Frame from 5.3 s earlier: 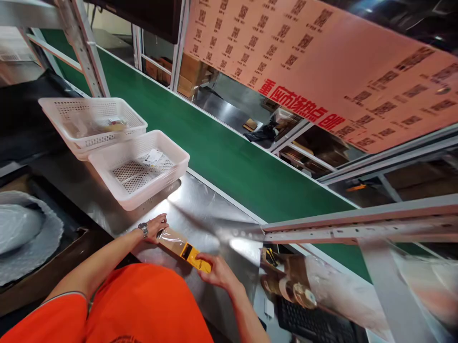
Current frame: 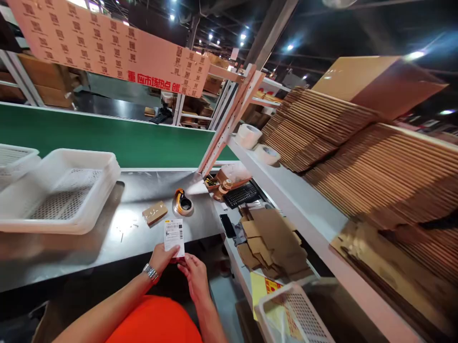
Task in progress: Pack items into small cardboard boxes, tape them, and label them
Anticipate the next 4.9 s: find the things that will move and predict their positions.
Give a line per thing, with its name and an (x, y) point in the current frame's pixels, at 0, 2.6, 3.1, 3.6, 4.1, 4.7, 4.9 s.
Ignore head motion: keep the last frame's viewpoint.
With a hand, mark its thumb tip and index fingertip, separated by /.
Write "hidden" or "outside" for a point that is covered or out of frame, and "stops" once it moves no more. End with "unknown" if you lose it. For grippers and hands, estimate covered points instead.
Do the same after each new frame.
white shipping label: (174, 236) (193, 239) (161, 220) (161, 214) stops
left hand: (183, 246)/(179, 248) (180, 255)/(185, 261) unknown
right hand: (185, 254)/(182, 254) (193, 251)/(189, 252) (162, 224)/(170, 226) (163, 218)/(168, 219) stops

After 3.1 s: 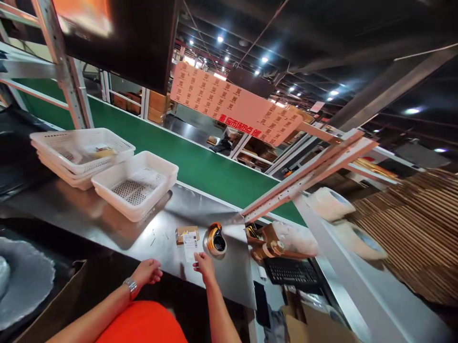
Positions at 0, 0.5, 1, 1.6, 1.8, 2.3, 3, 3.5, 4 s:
white shipping label: (190, 246) (191, 239) (189, 240) (191, 241) (191, 239) (192, 236) (190, 233) stops
right hand: (190, 251)/(197, 258) (191, 244)/(195, 248) (191, 244)/(194, 249) (192, 243)/(194, 249) (192, 242)/(194, 249) (193, 242)/(193, 248) (194, 237)/(198, 241) (197, 237)/(193, 229) (197, 237)/(193, 229)

